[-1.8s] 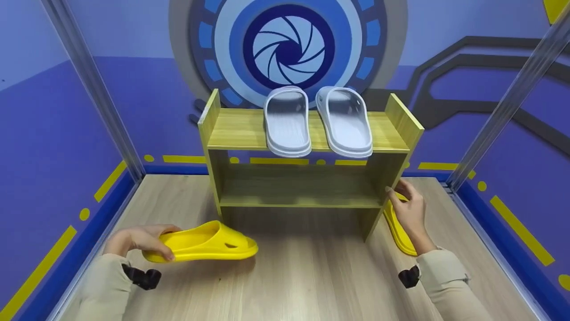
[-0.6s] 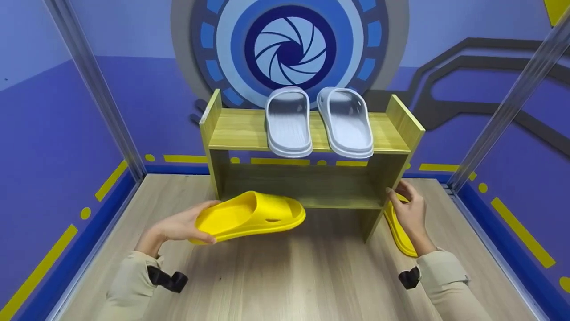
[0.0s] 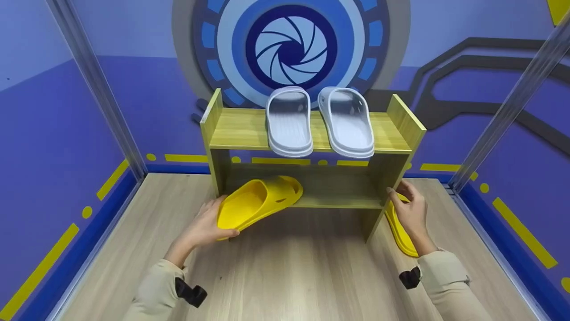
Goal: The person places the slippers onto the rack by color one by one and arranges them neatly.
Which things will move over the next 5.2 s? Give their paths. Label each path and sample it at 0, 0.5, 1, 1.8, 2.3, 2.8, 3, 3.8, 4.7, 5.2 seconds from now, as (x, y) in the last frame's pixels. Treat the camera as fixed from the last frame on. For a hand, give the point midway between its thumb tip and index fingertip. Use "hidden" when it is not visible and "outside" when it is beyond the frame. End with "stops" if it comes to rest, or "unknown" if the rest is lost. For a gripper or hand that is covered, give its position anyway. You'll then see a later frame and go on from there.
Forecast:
yellow slipper: (258, 202) (263, 191) (258, 194) (270, 188) (277, 187) stops
left hand: (237, 217) (245, 210) (240, 215) (260, 217) (274, 216) (275, 211) (271, 209) (216, 167) (223, 179) (222, 178)
right hand: (393, 187) (393, 187) (393, 187) (394, 187) (393, 186) (393, 187) (393, 187) (393, 187) (394, 187) (418, 199)

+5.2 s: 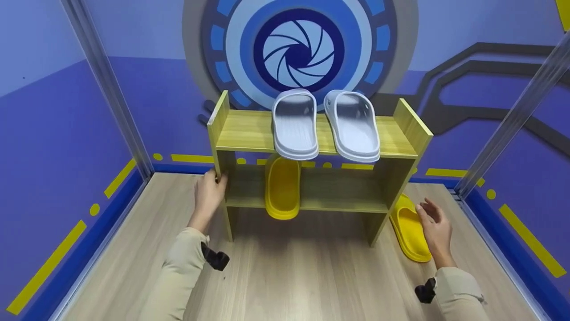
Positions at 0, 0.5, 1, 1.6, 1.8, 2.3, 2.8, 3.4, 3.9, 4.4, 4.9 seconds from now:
yellow slipper: (410, 229) (410, 229) (410, 223) (410, 223) (410, 222) (413, 214) (416, 214) (416, 221) (418, 231) (426, 246) (415, 256)
right hand: (423, 204) (421, 228) (417, 240) (418, 243) (419, 240) (422, 231) (429, 230) (434, 234) (439, 240) (451, 248) (442, 256)

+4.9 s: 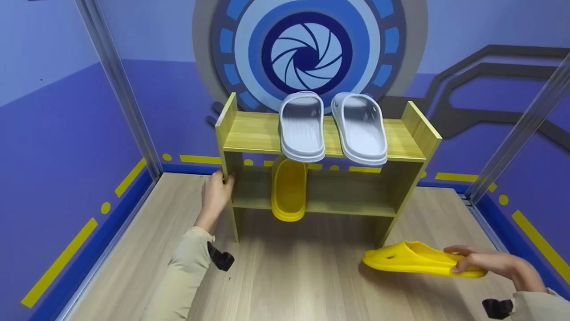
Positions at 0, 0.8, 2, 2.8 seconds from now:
yellow slipper: (421, 260) (390, 239) (358, 197) (354, 195)
right hand: (451, 262) (427, 242) (378, 215) (364, 219)

